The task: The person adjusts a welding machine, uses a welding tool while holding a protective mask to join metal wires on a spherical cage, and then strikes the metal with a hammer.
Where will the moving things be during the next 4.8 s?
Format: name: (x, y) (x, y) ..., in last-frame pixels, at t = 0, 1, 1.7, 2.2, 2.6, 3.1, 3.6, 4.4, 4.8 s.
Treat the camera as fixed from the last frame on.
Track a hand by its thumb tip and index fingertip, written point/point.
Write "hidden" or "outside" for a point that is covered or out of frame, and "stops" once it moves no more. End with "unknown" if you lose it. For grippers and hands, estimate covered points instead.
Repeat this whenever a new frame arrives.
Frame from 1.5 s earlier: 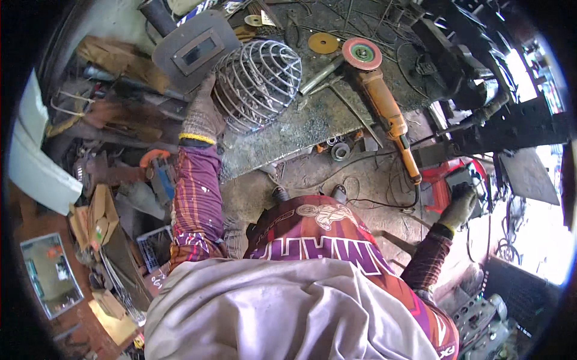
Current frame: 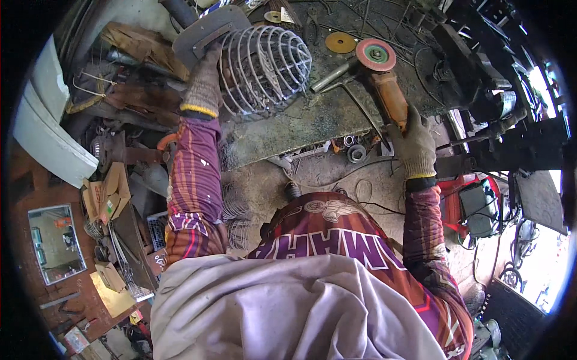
domed wire cage: (264, 70) (268, 73) (277, 70) (271, 67) (210, 126) (209, 152) (223, 148) stops
metal chipping hammer: (358, 103) (358, 103) (358, 103) (358, 103) (358, 103) (328, 103) (256, 161) (251, 178) (256, 176)
left hand: (217, 45)/(222, 52) (219, 54)/(220, 60) (236, 37)/(246, 42) (209, 61)/(226, 57) (163, 144)/(177, 129) (180, 176)/(192, 164) (211, 170)/(218, 161) (218, 171)/(224, 166) (219, 169)/(226, 165)
right hand: (393, 127)/(412, 107) (392, 123)/(414, 105) (391, 123)/(413, 105) (393, 125)/(414, 108) (358, 112)/(365, 105) (346, 114)/(347, 106) (272, 181)/(271, 174) (267, 189)/(272, 175) (273, 186)/(277, 171)

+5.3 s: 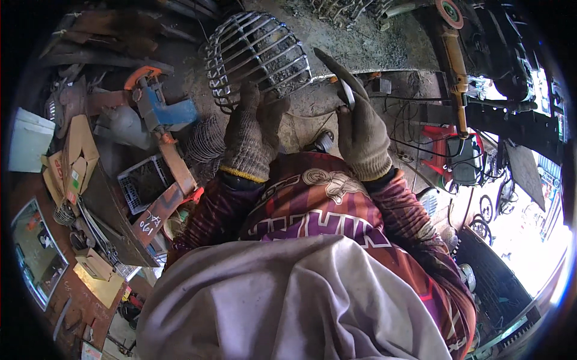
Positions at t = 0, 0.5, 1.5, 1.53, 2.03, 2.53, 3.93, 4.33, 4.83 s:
metal chipping hammer: (347, 90) (337, 82) (346, 82) (339, 83) (346, 75) (343, 81) (324, 67) (342, 65) (333, 69)
left hand: (248, 89)/(257, 84) (246, 95)/(253, 86) (264, 114)/(268, 103) (265, 114)/(268, 103) (267, 112)/(267, 97) (266, 113)/(264, 99) (267, 112)/(260, 102) (243, 98)/(255, 98) (261, 105)/(256, 95)
right hand: (340, 109)/(345, 91) (334, 105)/(338, 90) (336, 108)/(338, 90) (335, 108)/(337, 91) (336, 106)/(338, 91) (337, 109)/(338, 94) (339, 99)/(342, 74) (345, 96)/(352, 70) (341, 99)/(343, 69)

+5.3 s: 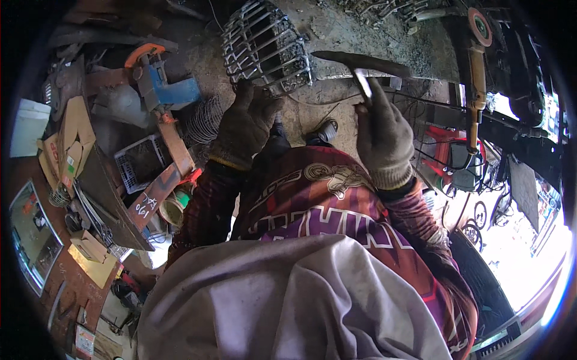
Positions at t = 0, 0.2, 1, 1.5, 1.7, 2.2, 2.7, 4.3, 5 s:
domed wire cage: (267, 49) (267, 49) (265, 49) (260, 49) (257, 50) (251, 50) (253, 49) (247, 49) (240, 49)
metal chipping hammer: (362, 82) (360, 76) (360, 53) (369, 49) (346, 56) (356, 63) (359, 55) (354, 43) (348, 42)
left hand: (276, 102)/(271, 90) (275, 103)/(271, 90) (250, 90)/(258, 84) (244, 84)/(254, 79) (245, 85)/(251, 76) (241, 84)/(247, 75) (238, 87)/(246, 78) (228, 83)/(238, 74) (230, 78)/(234, 73)
right hand: (360, 108)/(367, 79) (361, 101)/(368, 73) (362, 84)/(368, 56) (374, 80)/(367, 65) (358, 83)/(353, 70) (355, 89)/(354, 72) (358, 85)/(354, 73) (352, 75)/(343, 68) (342, 69)/(338, 56)

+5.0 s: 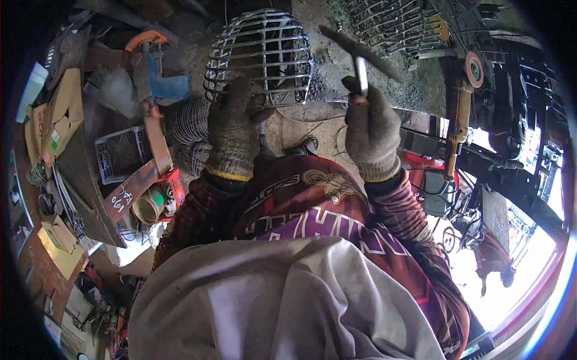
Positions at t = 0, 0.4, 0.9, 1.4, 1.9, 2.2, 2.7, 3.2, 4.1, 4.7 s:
domed wire cage: (259, 58) (258, 57) (248, 59) (254, 58) (253, 57) (250, 57) (250, 56) (243, 55) stops
metal chipping hammer: (362, 73) (340, 71) (371, 73) (358, 114) (339, 105) (337, 99) (376, 90) (339, 86) (342, 79) (336, 80)
left hand: (244, 83)/(247, 80) (241, 82)/(244, 78) (212, 76)/(220, 64) (208, 69)/(219, 59) (217, 63)/(224, 51) (213, 66)/(222, 55) (214, 69)/(219, 54) (214, 62)/(217, 55) (215, 66)/(217, 54) (209, 62)/(214, 52)
right hand: (351, 97)/(349, 84) (344, 96)/(347, 85) (363, 99)/(355, 91) (355, 134)/(346, 124) (343, 132)/(339, 121) (346, 127)/(344, 114) (366, 117)/(359, 106) (340, 115)/(340, 106) (343, 104)/(344, 95) (335, 107)/(335, 100)

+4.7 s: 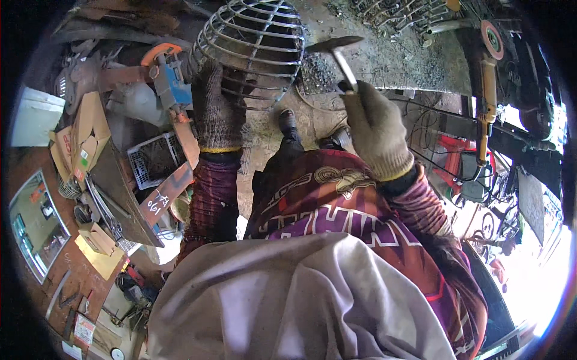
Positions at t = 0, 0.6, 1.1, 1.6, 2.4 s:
metal chipping hammer: (343, 67) (356, 63) (340, 59) (337, 60) (330, 60)
right hand: (347, 95)/(347, 88) (355, 93)/(352, 91) (348, 87)/(349, 81) (341, 88)/(344, 83) (335, 88)/(341, 79)

